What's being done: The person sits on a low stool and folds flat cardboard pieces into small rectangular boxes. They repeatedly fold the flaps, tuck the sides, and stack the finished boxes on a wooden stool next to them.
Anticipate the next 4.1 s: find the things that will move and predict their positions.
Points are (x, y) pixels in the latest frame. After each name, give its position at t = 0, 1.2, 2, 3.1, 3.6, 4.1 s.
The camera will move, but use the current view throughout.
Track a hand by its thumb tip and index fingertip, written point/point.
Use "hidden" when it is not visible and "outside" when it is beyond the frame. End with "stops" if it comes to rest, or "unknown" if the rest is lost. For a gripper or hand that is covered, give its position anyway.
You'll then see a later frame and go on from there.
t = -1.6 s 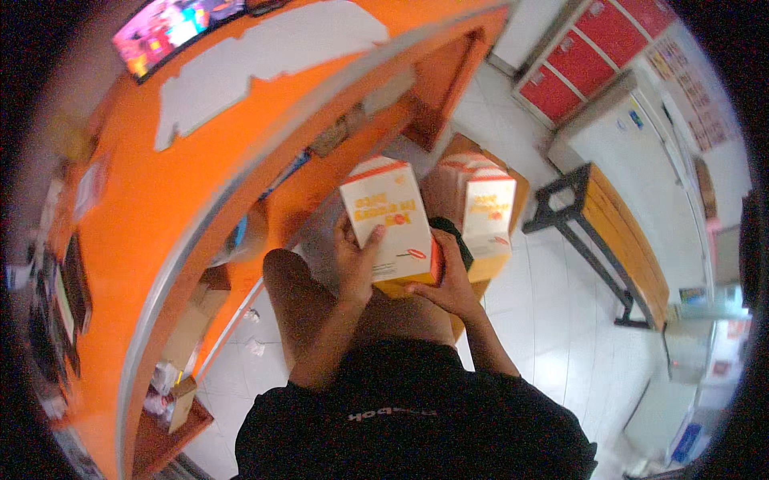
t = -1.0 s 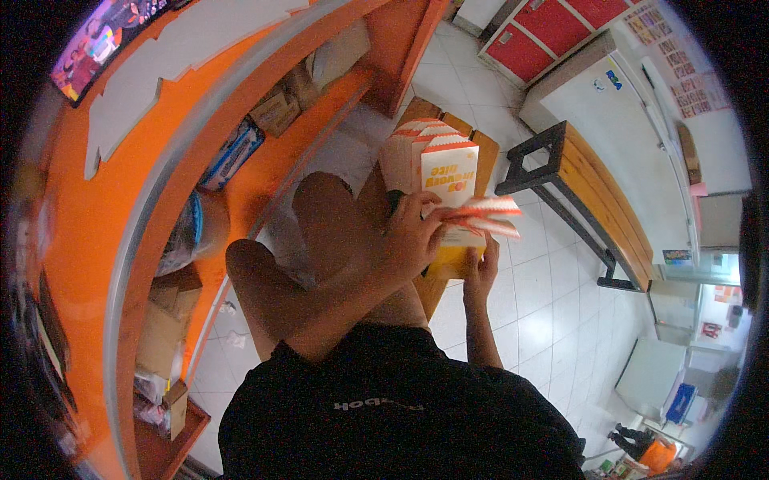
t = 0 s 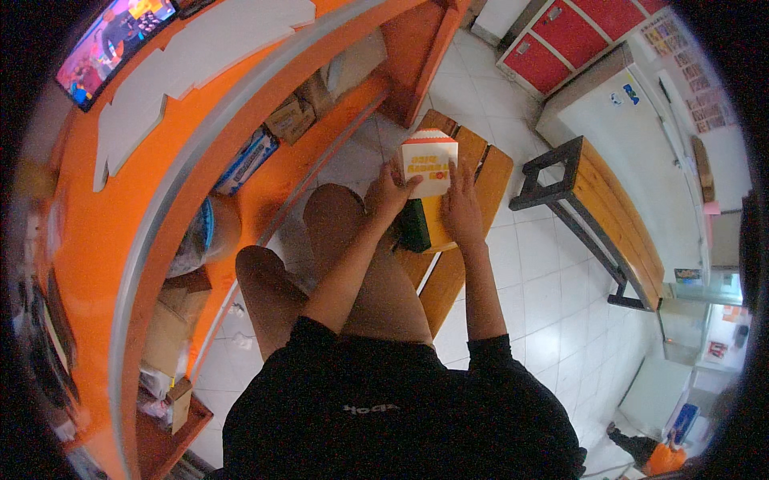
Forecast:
folded printed cardboard box: (430, 192) (446, 204) (438, 194) (459, 209) (469, 228) (469, 228)
stack of nested printed boxes: (423, 168) (423, 183) (420, 176) (435, 182) stops
left hand: (419, 177)/(396, 165) (424, 213)/(399, 188) (428, 216)/(412, 206) (415, 215)/(415, 211) (404, 229)/(411, 216) (411, 223)/(414, 213)
right hand: (447, 189)/(451, 165) (462, 186)/(473, 168) (453, 190)/(454, 178) (467, 172)/(499, 158) (282, 36)/(255, 20) (267, 36)/(248, 23)

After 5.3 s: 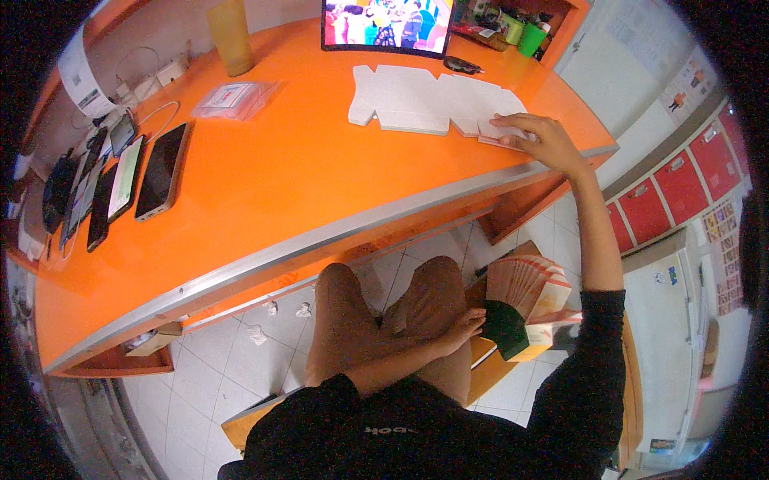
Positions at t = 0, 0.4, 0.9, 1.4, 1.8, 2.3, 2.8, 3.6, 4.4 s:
flat printed cardboard box blank: (437, 102) (436, 99) (467, 54) (439, 89) (439, 86) (439, 83) (435, 74) (488, 24) (447, 27)
left hand: (481, 316)/(485, 312) (481, 319)/(485, 310) (483, 321)/(485, 312) (484, 322)/(487, 315) (484, 320)/(488, 317) (483, 317)/(488, 314) (485, 321)/(488, 315) (459, 69)/(400, 37) (405, 105)/(383, 108)
right hand: (507, 140)/(498, 121) (509, 132)/(501, 117) (541, 101)/(534, 80) (500, 134)/(498, 106) (499, 131)/(487, 106) (502, 127)/(481, 112) (507, 116)/(492, 95) (537, 117)/(567, 89) (487, 139)/(515, 99)

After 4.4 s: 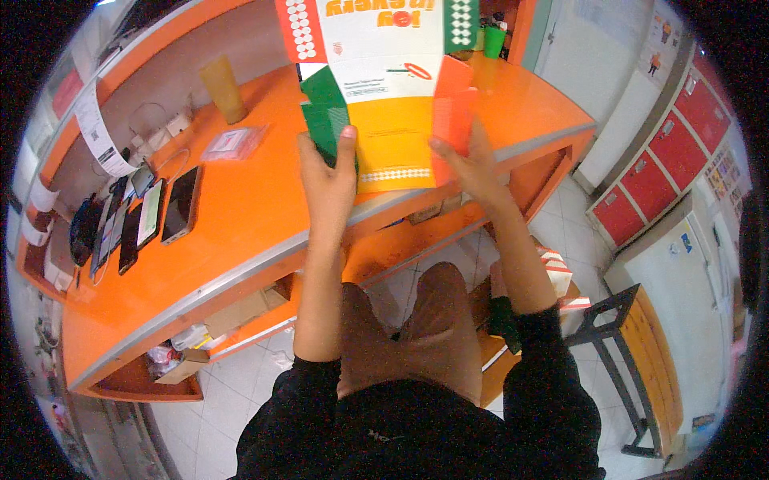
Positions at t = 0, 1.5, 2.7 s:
flat printed cardboard box blank: (384, 54) (434, 308) (413, 303)
left hand: (350, 128)/(340, 134) (425, 351)/(422, 322) (403, 351)/(404, 345)
right hand: (433, 139)/(454, 99) (447, 372)/(440, 353) (467, 339)/(446, 324)

